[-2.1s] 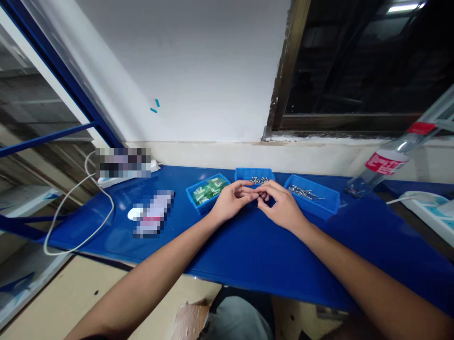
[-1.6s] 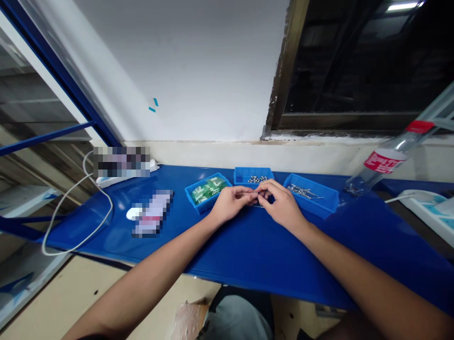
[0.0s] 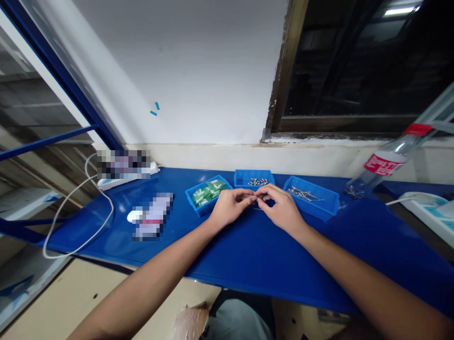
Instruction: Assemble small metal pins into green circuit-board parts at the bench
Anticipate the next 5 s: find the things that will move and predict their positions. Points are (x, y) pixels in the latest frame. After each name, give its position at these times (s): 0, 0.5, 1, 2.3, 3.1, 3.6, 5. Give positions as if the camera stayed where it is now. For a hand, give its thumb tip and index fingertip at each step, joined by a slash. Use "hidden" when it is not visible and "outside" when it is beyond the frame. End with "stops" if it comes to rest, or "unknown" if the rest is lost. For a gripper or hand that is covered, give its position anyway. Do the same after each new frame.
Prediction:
left hand: (256, 198)/(258, 195) (252, 199)/(254, 187) (254, 197)/(256, 193) (251, 195)/(254, 186) (252, 196)/(257, 189) (252, 196)/(256, 190) (253, 196)/(254, 187)
right hand: (259, 199)/(255, 198) (258, 198)/(255, 193) (257, 198)/(253, 196) (256, 209)/(252, 210) (259, 205)/(253, 207) (260, 205)/(253, 208) (259, 198)/(254, 194)

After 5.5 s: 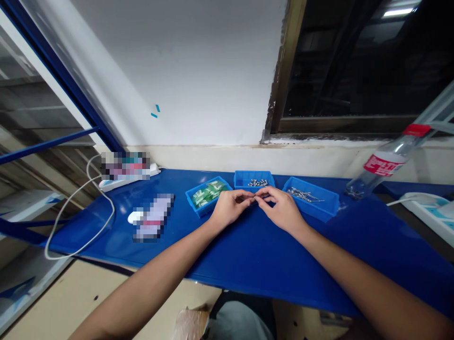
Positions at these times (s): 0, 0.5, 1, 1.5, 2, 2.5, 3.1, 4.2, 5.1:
left hand: (253, 200)/(256, 197) (252, 200)/(253, 195) (255, 199)/(253, 183) (252, 201)/(256, 198) (253, 200)/(253, 189) (254, 209)/(261, 207) (248, 208)/(251, 204) (254, 204)/(255, 182) (256, 197)/(253, 186)
right hand: (258, 198)/(256, 197) (257, 200)/(255, 200) (260, 200)/(254, 198) (257, 198)/(255, 194) (258, 199)/(256, 191) (263, 189)/(256, 180) (258, 200)/(252, 199) stops

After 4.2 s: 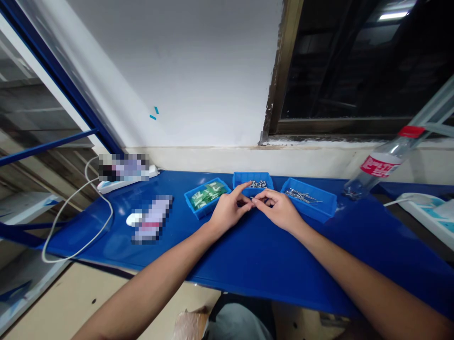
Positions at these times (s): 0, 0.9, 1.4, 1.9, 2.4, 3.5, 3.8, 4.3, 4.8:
left hand: (253, 206)/(253, 183) (254, 199)/(251, 187) (255, 201)/(257, 197) (253, 200)/(257, 197) (252, 204)/(247, 198) (255, 210)/(262, 203) (255, 213)/(264, 206) (251, 210)/(258, 206) (253, 199)/(249, 193)
right hand: (255, 200)/(253, 203) (254, 201)/(253, 202) (260, 195)/(258, 195) (260, 193)/(258, 192) (254, 199)/(252, 201) (263, 190)/(258, 192) (283, 179)/(277, 181) (267, 185)/(261, 189) (255, 202)/(251, 199)

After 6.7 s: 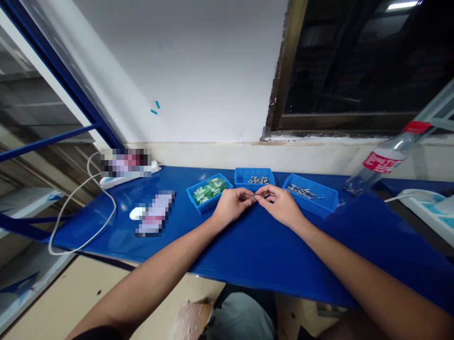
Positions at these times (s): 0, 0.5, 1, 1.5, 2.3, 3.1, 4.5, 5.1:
left hand: (253, 201)/(256, 199) (256, 196)/(256, 198) (252, 200)/(255, 195) (256, 199)/(261, 196) (256, 198)/(259, 195) (248, 191)/(253, 185) (256, 195)/(259, 201) (253, 200)/(257, 196)
right hand: (256, 197)/(257, 195) (259, 198)/(256, 196) (256, 197)/(256, 195) (264, 190)/(260, 186) (265, 189)/(258, 188) (261, 200)/(255, 196) (261, 196)/(255, 192) (257, 196)/(257, 195)

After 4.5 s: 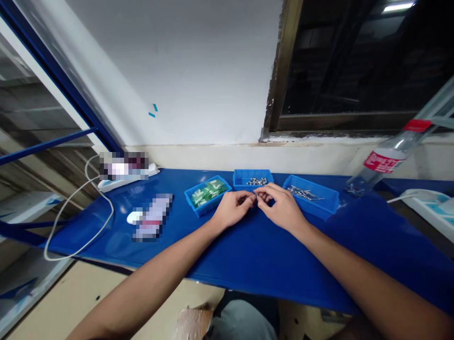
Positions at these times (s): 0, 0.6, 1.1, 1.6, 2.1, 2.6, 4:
left hand: (255, 198)/(258, 204) (252, 202)/(256, 198) (254, 198)/(251, 184) (252, 194)/(251, 181) (249, 188)/(249, 180) (250, 188)/(249, 181) (258, 199)/(259, 191)
right hand: (260, 198)/(254, 194) (257, 198)/(256, 197) (257, 197)/(256, 188) (268, 183)/(260, 180) (266, 200)/(260, 199) (264, 203)/(256, 201) (260, 198)/(254, 197)

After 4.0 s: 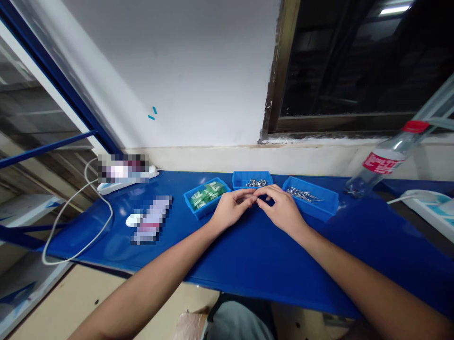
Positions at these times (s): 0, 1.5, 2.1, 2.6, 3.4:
left hand: (258, 201)/(258, 192) (253, 197)/(252, 185) (258, 201)/(256, 184) (251, 195)/(251, 184) (264, 215)/(262, 200)
right hand: (259, 199)/(254, 198) (255, 197)/(254, 200) (258, 200)/(254, 198) (272, 180)/(268, 181) (311, 212)/(312, 181)

